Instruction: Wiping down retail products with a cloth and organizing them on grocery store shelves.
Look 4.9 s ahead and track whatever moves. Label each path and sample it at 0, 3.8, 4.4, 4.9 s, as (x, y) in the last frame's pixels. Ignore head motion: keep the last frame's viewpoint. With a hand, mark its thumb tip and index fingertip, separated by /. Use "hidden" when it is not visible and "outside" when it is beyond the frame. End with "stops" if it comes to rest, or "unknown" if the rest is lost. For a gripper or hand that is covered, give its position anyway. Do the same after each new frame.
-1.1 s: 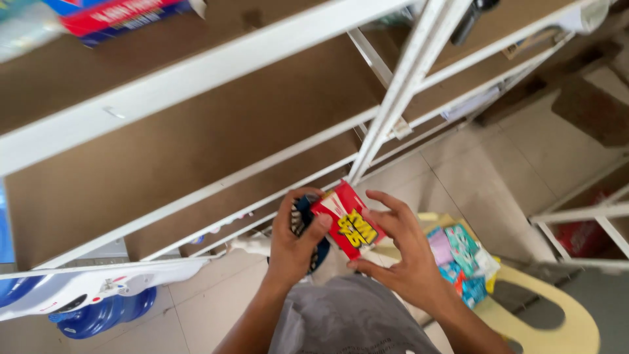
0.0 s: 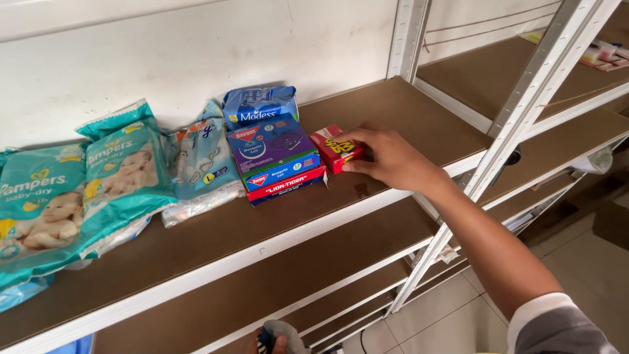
red Star Wax box: (336, 148) (324, 156) (373, 146) (414, 138)
striped blue and grey cloth: hidden outside (229, 197) (252, 215)
stack of Baygon and Lion-Tiger mosquito coil boxes: (276, 157) (276, 157) (260, 163) (297, 164)
right hand: (343, 169)/(335, 141) (310, 186)/(299, 123) (354, 173)/(341, 124) (327, 194)/(310, 160)

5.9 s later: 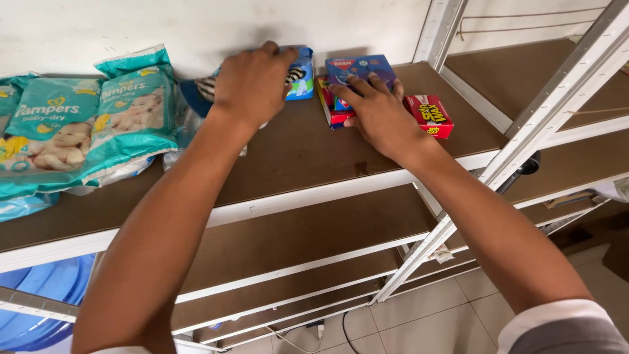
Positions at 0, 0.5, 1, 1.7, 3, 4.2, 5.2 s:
red Star Wax box: (429, 116) (429, 116) (429, 116) (414, 126) hidden hidden hidden
striped blue and grey cloth: (218, 88) (218, 72) (263, 94) (219, 129) (305, 322) hidden (348, 322)
stack of Baygon and Lion-Tiger mosquito coil boxes: (358, 88) (339, 68) (339, 73) (345, 83) hidden hidden hidden
left hand: (279, 84)/(285, 52) (263, 65)/(268, 55) (323, 89)/(313, 75) (263, 121)/(237, 74) (318, 327)/(313, 306) unknown
right hand: (351, 118)/(334, 85) (346, 107)/(330, 64) (367, 99)/(347, 70) (411, 131)/(413, 114) (458, 260)/(474, 244) outside outside

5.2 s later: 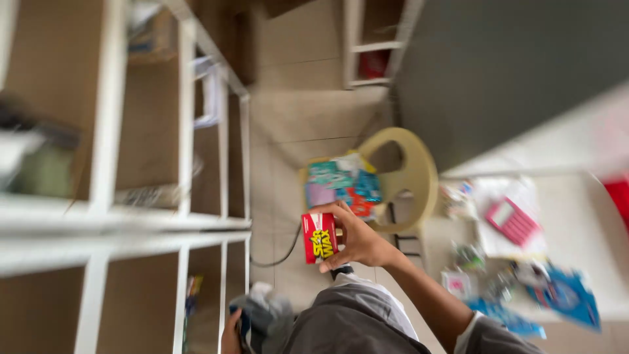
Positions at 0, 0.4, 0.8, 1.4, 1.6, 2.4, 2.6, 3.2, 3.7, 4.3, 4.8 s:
red Star Wax box: (320, 238) outside outside outside outside outside outside outside outside outside outside
striped blue and grey cloth: (261, 317) outside outside outside outside outside outside outside outside outside outside
left hand: (238, 311)/(249, 306) outside outside outside outside outside outside outside outside outside outside
right hand: (322, 270)/(311, 217) outside/(209, 298) (217, 304)/(202, 320) (214, 314)/(197, 329) (213, 318)/(197, 338) (212, 322)/(202, 341) (205, 325)/(196, 343) (207, 307)/(196, 323) (203, 305)/(194, 322) (203, 311)/(193, 334) (200, 302)/(187, 319)

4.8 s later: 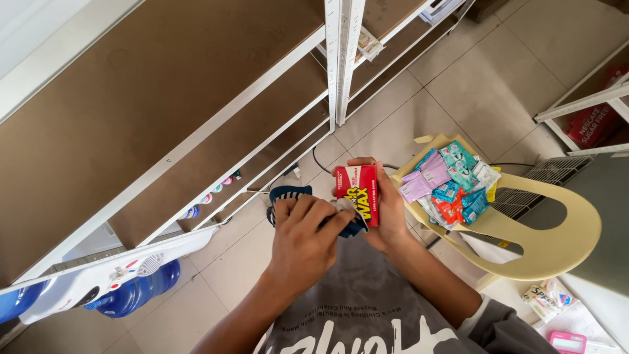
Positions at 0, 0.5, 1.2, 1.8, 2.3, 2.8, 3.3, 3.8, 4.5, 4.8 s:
red Star Wax box: (358, 196) (349, 189) (352, 211) (360, 193) (368, 175) (379, 187) (380, 219) (373, 176) (371, 165) (371, 170)
striped blue and grey cloth: (319, 209) (332, 208) (319, 189) (336, 196) (346, 204) (295, 216) (337, 198) (348, 207) (351, 202) (350, 209)
left hand: (337, 214)/(352, 212) (354, 222)/(370, 212) (333, 195)/(345, 174) (376, 235)/(382, 192) (375, 237)/(393, 208) (252, 200)/(271, 187) (339, 217)/(371, 192) (345, 228)/(382, 208) (340, 222)/(382, 196) (353, 233)/(380, 208)
right hand: (385, 163)/(352, 161) (374, 167)/(345, 165) (377, 176)/(347, 176) (382, 173)/(354, 161) (391, 155)/(360, 153) (399, 158)/(368, 155) (382, 169)/(357, 169) (385, 165)/(366, 160) (387, 158)/(371, 157) (385, 163)/(367, 166)

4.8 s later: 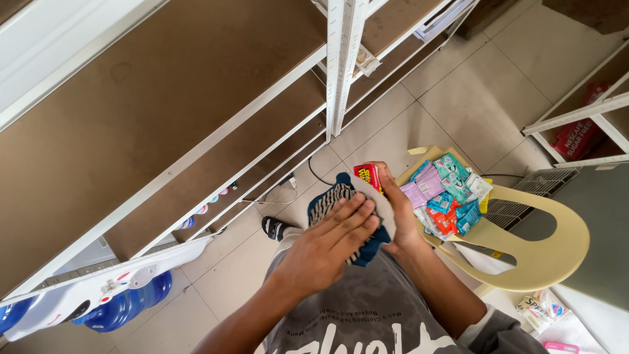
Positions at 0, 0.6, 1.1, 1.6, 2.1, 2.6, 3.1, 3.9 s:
red Star Wax box: (368, 178) (358, 200) (371, 202) (360, 208) (348, 215) (348, 204) (353, 205) (363, 205)
striped blue and grey cloth: (348, 216) (317, 197) (322, 202) (329, 203) (309, 208) (297, 195) (303, 198) (319, 198)
left hand: (351, 240)/(378, 215) (308, 225)/(326, 179) (329, 225)/(345, 186) (333, 229)/(361, 190) (332, 218)/(329, 189) (308, 207)/(328, 179) (307, 222)/(334, 182) (311, 219)/(349, 189)
right hand: (381, 171)/(364, 174) (346, 215)/(371, 174) (360, 212)/(378, 180) (359, 195)/(380, 186) (328, 234)/(350, 198) (332, 212)/(338, 177) (346, 207)/(342, 178) (346, 211)/(357, 180)

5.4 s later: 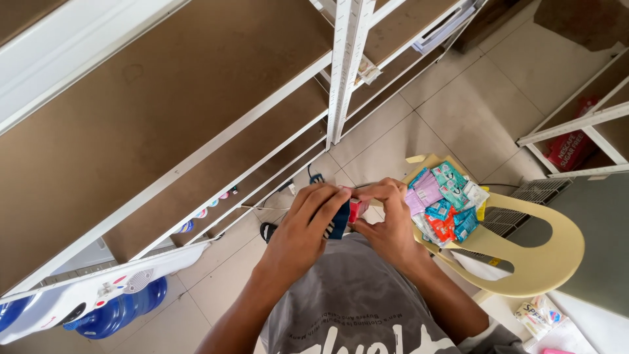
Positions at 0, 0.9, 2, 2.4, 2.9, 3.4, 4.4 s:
red Star Wax box: (354, 210) (373, 196) (368, 227) (366, 236) (369, 240) (370, 178) hidden
striped blue and grey cloth: (334, 214) (285, 193) (359, 199) (351, 189) (352, 195) (359, 226) (363, 204)
left hand: (318, 209)/(352, 185) (271, 194)/(274, 183) (382, 236)/(378, 188) (371, 224)/(361, 174) (367, 240)/(368, 182) (364, 272)/(375, 223) (374, 249)/(378, 195)
right hand: (340, 215)/(359, 195) (398, 171)/(364, 165) (400, 182)/(369, 156) (399, 190)/(372, 174) (390, 173)/(364, 164) (386, 173)/(352, 171) (391, 170)/(360, 159)

